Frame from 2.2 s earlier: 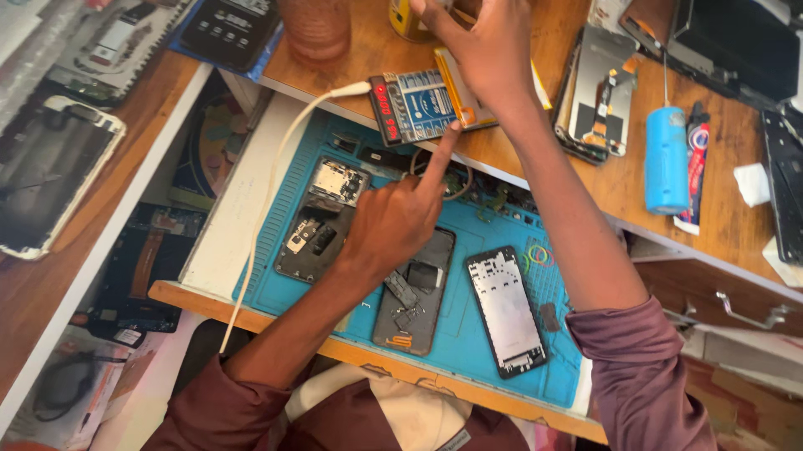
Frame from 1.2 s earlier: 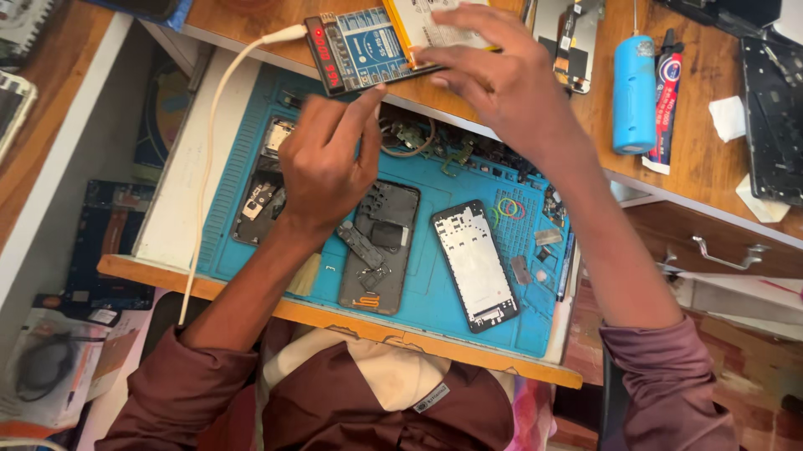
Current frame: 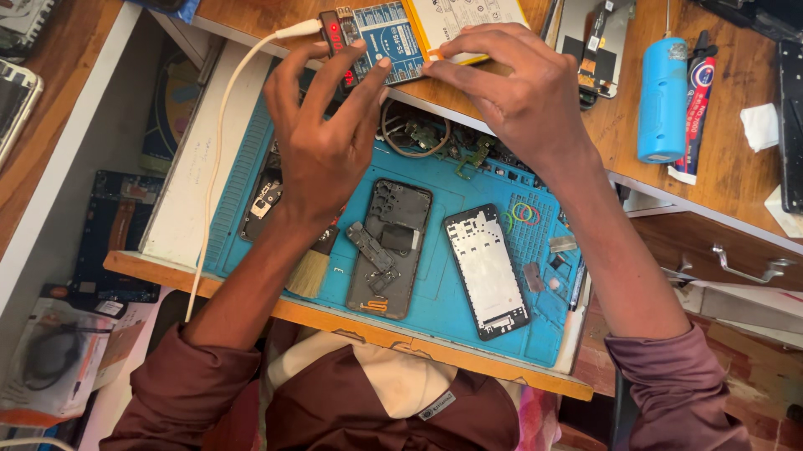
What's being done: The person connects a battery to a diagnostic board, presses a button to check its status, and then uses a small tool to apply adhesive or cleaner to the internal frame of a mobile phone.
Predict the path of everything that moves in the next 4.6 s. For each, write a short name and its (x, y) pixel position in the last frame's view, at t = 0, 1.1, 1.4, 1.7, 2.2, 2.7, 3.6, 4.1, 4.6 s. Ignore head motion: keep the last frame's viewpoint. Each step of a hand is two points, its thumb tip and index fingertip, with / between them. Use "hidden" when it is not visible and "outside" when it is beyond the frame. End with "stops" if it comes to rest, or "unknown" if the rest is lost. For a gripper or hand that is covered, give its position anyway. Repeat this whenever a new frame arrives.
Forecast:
white phone battery with yellow edges: (467, 18) (456, 19) (452, 19) (447, 22) (442, 34) stops
left hand: (381, 97)/(384, 67) (378, 98)/(380, 66) (377, 99)/(379, 66) (376, 99)/(379, 67) (384, 113)/(392, 86) (387, 115)/(392, 69) (378, 122)/(405, 65) (378, 115)/(402, 64) (383, 112)/(413, 62)
right hand: (465, 74)/(435, 71) (457, 76)/(429, 70) (459, 75)/(426, 66) (451, 83)/(425, 67) (447, 103)/(425, 68) (444, 101)/(423, 64) (439, 92)/(422, 71) (441, 95)/(423, 69) (448, 81)/(438, 62)

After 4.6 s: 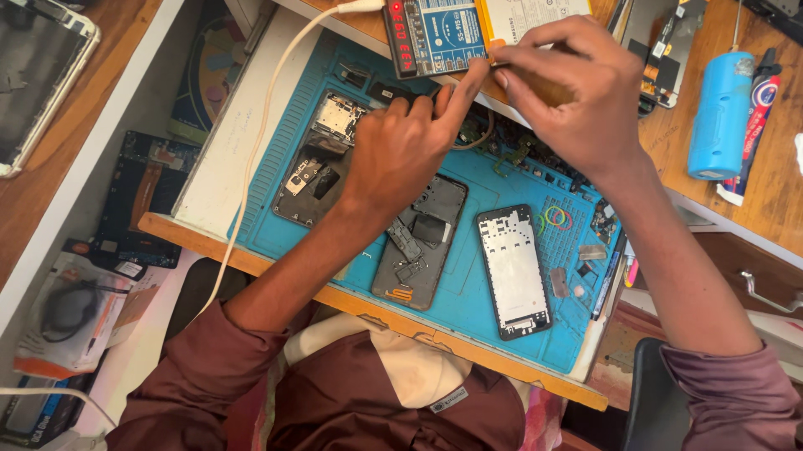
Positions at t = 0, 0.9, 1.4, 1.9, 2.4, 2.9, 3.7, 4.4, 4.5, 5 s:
thin metal tweezers: (540, 83) (537, 66) (541, 66) (542, 65) (547, 65) (552, 67) (533, 83) stops
left hand: (435, 101)/(476, 52) (429, 112)/(478, 57) (426, 110)/(482, 49) (426, 114)/(481, 51) (446, 101)/(470, 52) (428, 107)/(472, 51) (445, 93)/(479, 48) (431, 104)/(479, 47) (430, 105)/(477, 47) (474, 93)/(477, 48)

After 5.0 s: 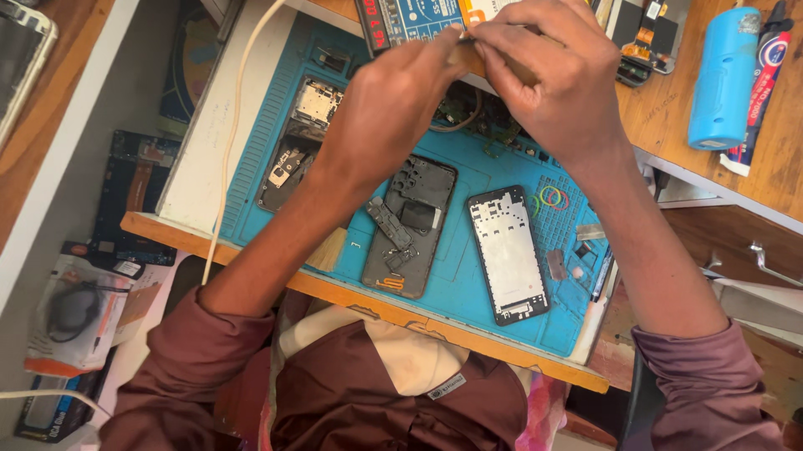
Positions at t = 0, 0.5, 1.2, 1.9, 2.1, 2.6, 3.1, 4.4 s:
white phone battery with yellow edges: (492, 8) (503, 16) (510, 14) (489, 21) (488, 21) (491, 24) (491, 25) (497, 30)
blue diagnostic board with red display: (409, 19) (425, 21) (446, 17) (449, 22) (451, 23) (428, 28) (426, 31) (420, 24)
left hand: (453, 72)/(451, 23) (435, 49)/(436, 23) (414, 58)/(440, 30) (428, 51)/(435, 37) (428, 51)/(436, 35) (423, 56)/(441, 31) (418, 55)/(444, 30) (437, 69)/(459, 36)
right hand: (497, 47)/(488, 34) (476, 52)/outside (505, 41)/(491, 6) (568, 36)/(515, 15) (568, 42)/(523, 20) (574, 41)/(523, 16) (567, 39)/(524, 17) (566, 45)/(527, 25)

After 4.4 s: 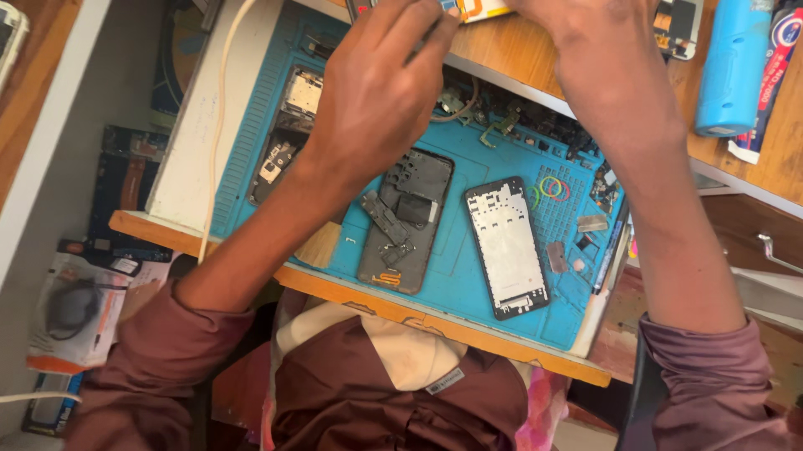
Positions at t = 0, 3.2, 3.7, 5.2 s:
blue diagnostic board with red display: (401, 5) (356, 24) (378, 19) (422, 13)
left hand: (422, 52)/(444, 16) (402, 59)/(406, 39) (404, 79)/(386, 69) (424, 49)/(433, 19)

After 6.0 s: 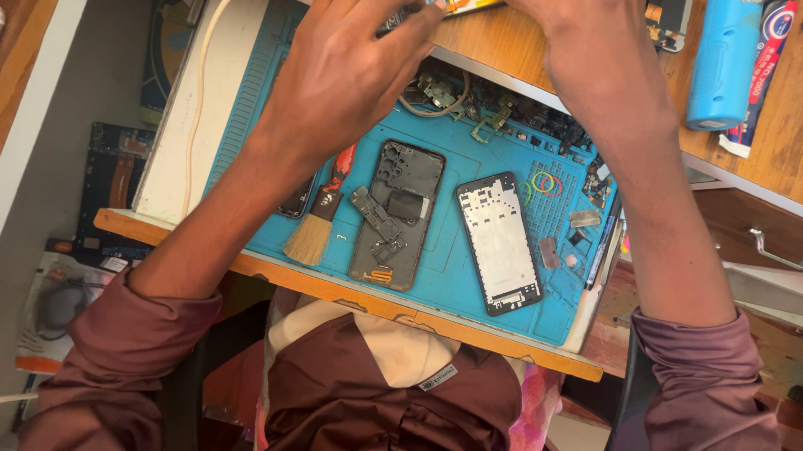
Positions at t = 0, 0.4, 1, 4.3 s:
white phone battery with yellow edges: (473, 5) (473, 5) (473, 5) outside
blue diagnostic board with red display: (404, 15) (399, 16) (400, 8) outside
left hand: (408, 45)/(426, 12) (397, 60)/(425, 8) (419, 50)/(431, 11) (392, 72)/outside

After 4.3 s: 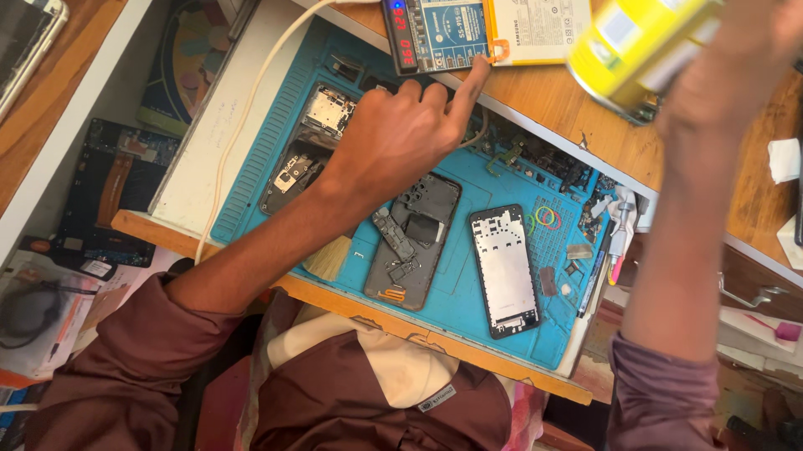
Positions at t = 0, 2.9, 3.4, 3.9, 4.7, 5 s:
blue diagnostic board with red display: (438, 34) (407, 48) (438, 43) stops

